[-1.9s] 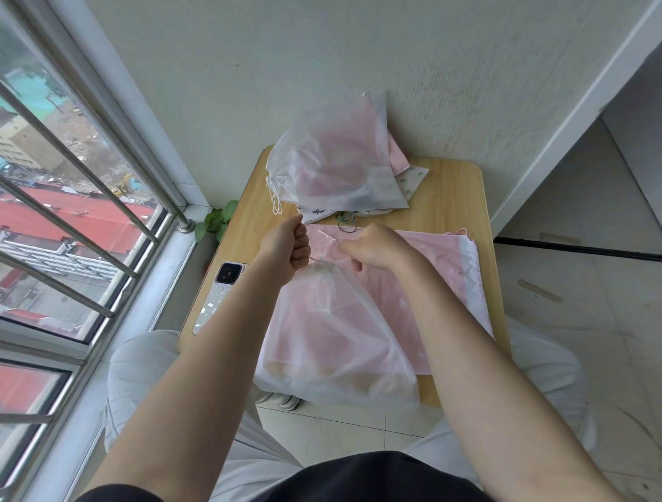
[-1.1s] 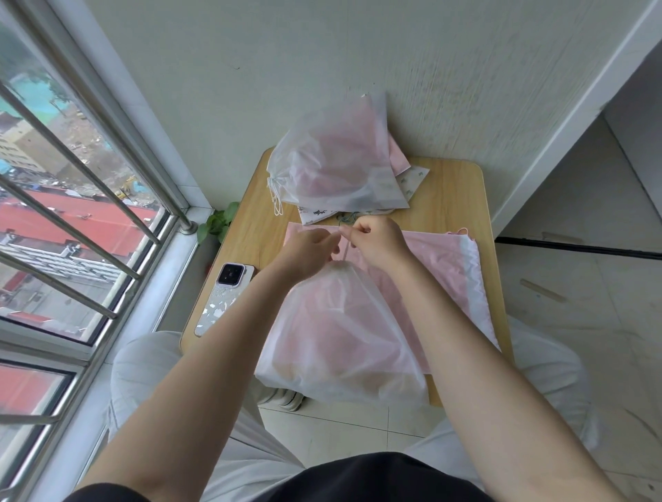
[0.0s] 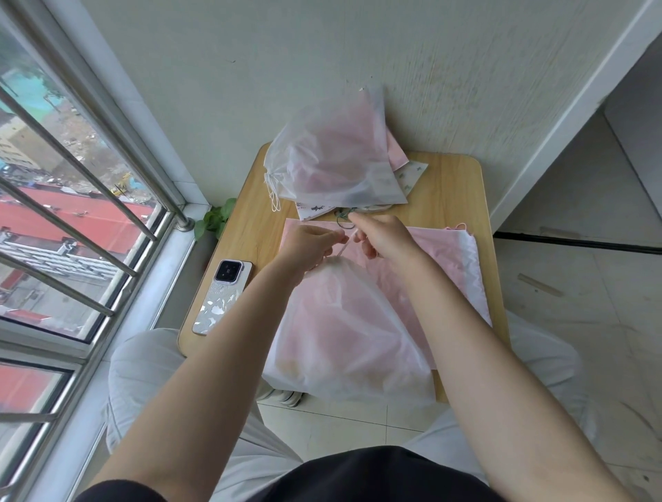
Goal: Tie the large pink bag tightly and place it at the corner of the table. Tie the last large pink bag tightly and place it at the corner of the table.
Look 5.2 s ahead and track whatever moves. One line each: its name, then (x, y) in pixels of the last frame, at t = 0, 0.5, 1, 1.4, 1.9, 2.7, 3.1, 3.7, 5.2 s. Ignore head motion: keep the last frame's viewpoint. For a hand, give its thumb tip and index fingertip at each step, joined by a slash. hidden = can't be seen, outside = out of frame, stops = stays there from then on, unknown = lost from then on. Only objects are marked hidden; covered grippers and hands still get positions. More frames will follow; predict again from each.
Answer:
translucent white drawstring bag: (343, 334) (343, 336) (338, 335) (339, 337) (338, 334) (339, 335) (339, 336) (348, 334) (353, 160)
large pink drawstring bag: (388, 294) (388, 294) (388, 294) (388, 294) (388, 294) (388, 294) (388, 294) (388, 294) (375, 301)
left hand: (341, 233)/(346, 241) (336, 229)/(346, 245) (332, 242)/(338, 239) (338, 238)/(326, 237) (341, 256)/(339, 246) (343, 251)/(329, 257) (331, 238)/(317, 245) (356, 269)/(349, 252) (334, 271)/(324, 246)
right hand: (352, 217)/(359, 237) (347, 236)/(337, 222) (343, 243)/(352, 234) (346, 248)/(350, 241) (349, 243)/(341, 248) (346, 252)/(345, 253) (353, 246)/(356, 247) (356, 223)/(358, 225) (397, 246)/(398, 230)

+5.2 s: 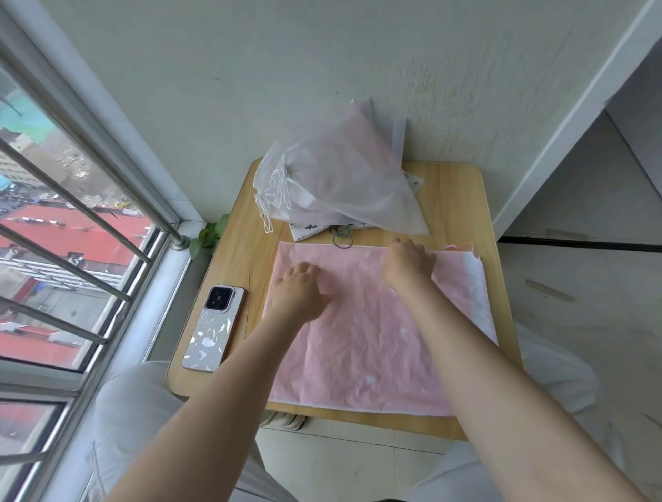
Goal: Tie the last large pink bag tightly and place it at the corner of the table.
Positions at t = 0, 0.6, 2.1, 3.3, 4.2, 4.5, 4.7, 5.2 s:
large pink drawstring bag: (374, 326) (349, 351) (355, 366) (355, 367) (358, 366) (359, 389) (360, 391) (363, 399)
left hand: (331, 293)/(319, 267) (318, 240)/(316, 254) (275, 240)/(269, 262) (297, 284)/(298, 270) (233, 272)/(236, 275) (269, 313)/(270, 324) (272, 319)/(273, 329) (270, 323)/(270, 312)
right hand: (396, 264)/(397, 247) (337, 276)/(328, 271) (344, 251)/(328, 249) (357, 265)/(340, 262) (398, 268)/(424, 284) (405, 287)/(427, 310) (439, 298)/(428, 303) (466, 294)/(468, 293)

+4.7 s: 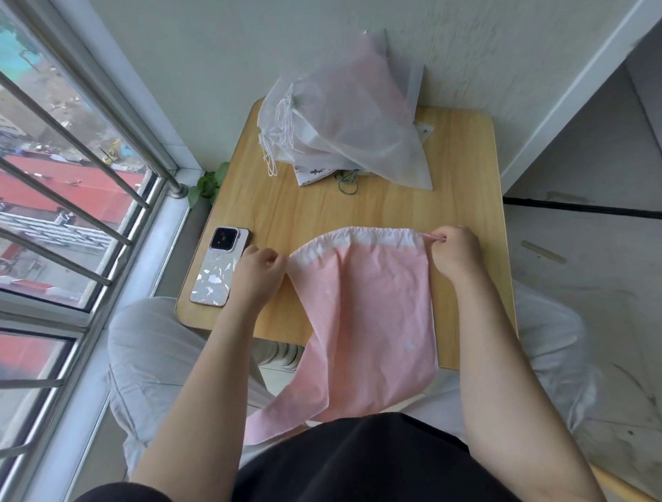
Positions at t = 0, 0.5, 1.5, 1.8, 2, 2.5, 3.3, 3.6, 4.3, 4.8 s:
large pink drawstring bag: (361, 326) (363, 333) (354, 337) (356, 345) (348, 343) (347, 342) (334, 330) (336, 331) (335, 329) (337, 324)
left hand: (277, 258)/(279, 268) (275, 262)/(275, 253) (269, 216)/(271, 234) (285, 227)/(283, 241) (271, 232)/(267, 244) (308, 244)/(296, 267) (290, 227)/(292, 239) (300, 220)/(305, 232) (337, 228)/(323, 246) (345, 215)/(351, 229)
right hand: (442, 243)/(430, 249) (468, 240)/(471, 238) (404, 243)/(410, 254) (417, 229)/(429, 253) (429, 230)/(438, 249) (385, 238)/(414, 246) (409, 209)/(418, 205) (364, 229)/(383, 253) (350, 231)/(368, 250) (357, 203)/(356, 205)

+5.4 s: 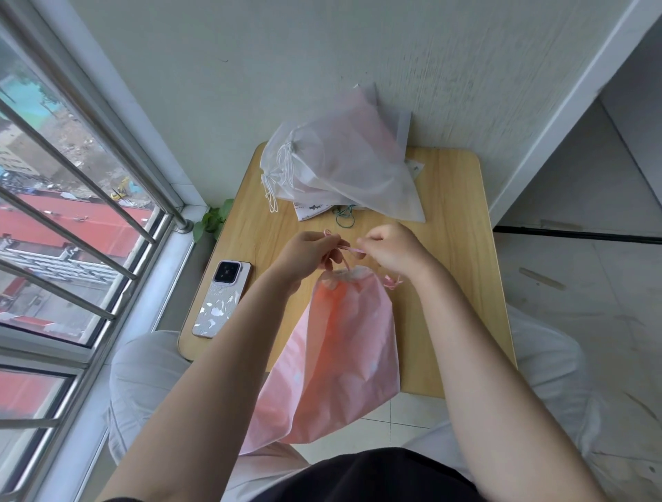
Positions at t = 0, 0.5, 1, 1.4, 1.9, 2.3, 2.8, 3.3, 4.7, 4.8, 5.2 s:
left hand: (336, 239)/(347, 251) (336, 250)/(342, 246) (338, 252)/(346, 247) (334, 257)/(340, 252) (338, 237)/(346, 239) (315, 235)/(313, 243) (319, 233)/(322, 243) (300, 251)/(306, 260) (327, 253)/(308, 266) (331, 247)/(327, 262) (345, 248)/(342, 254)
right hand: (358, 239)/(362, 257) (356, 306)/(368, 320) (356, 253)/(344, 251) (349, 260)/(345, 248) (356, 260)/(336, 247) (388, 242)/(388, 232) (376, 242)/(393, 263) (411, 241)/(413, 238) (362, 262)/(356, 262) (358, 264)/(353, 264) (356, 254)/(354, 251)

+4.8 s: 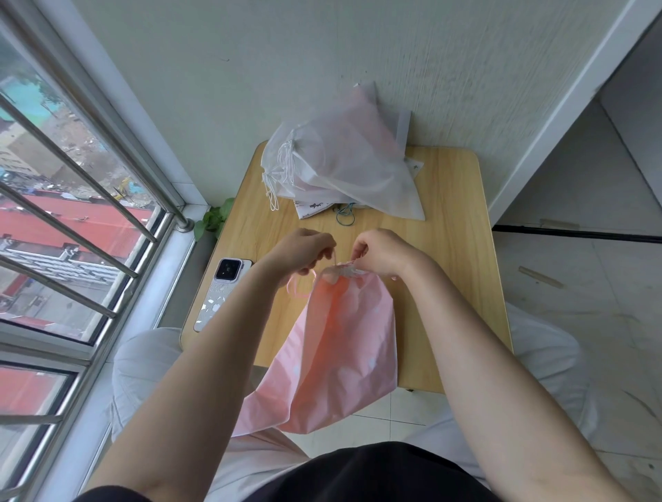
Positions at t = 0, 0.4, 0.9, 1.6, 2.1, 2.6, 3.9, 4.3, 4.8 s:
large pink drawstring bag: (333, 351) (334, 349) (332, 355) (331, 350) (336, 352) (338, 349) (341, 340) (337, 338) (340, 322)
left hand: (332, 243)/(328, 258) (345, 245)/(343, 251) (347, 251)/(353, 261) (328, 242)/(338, 253) (342, 242)/(338, 242) (342, 254)/(344, 254) (358, 257)/(349, 256) (344, 251)/(342, 257) (319, 240)/(294, 254)
right hand: (358, 260)/(353, 261) (357, 250)/(354, 247) (350, 192)/(341, 166) (355, 243)/(354, 242) (349, 258)/(349, 245) (349, 249)/(352, 242) (351, 246)/(355, 259) (353, 255)/(351, 249) (377, 238)/(375, 242)

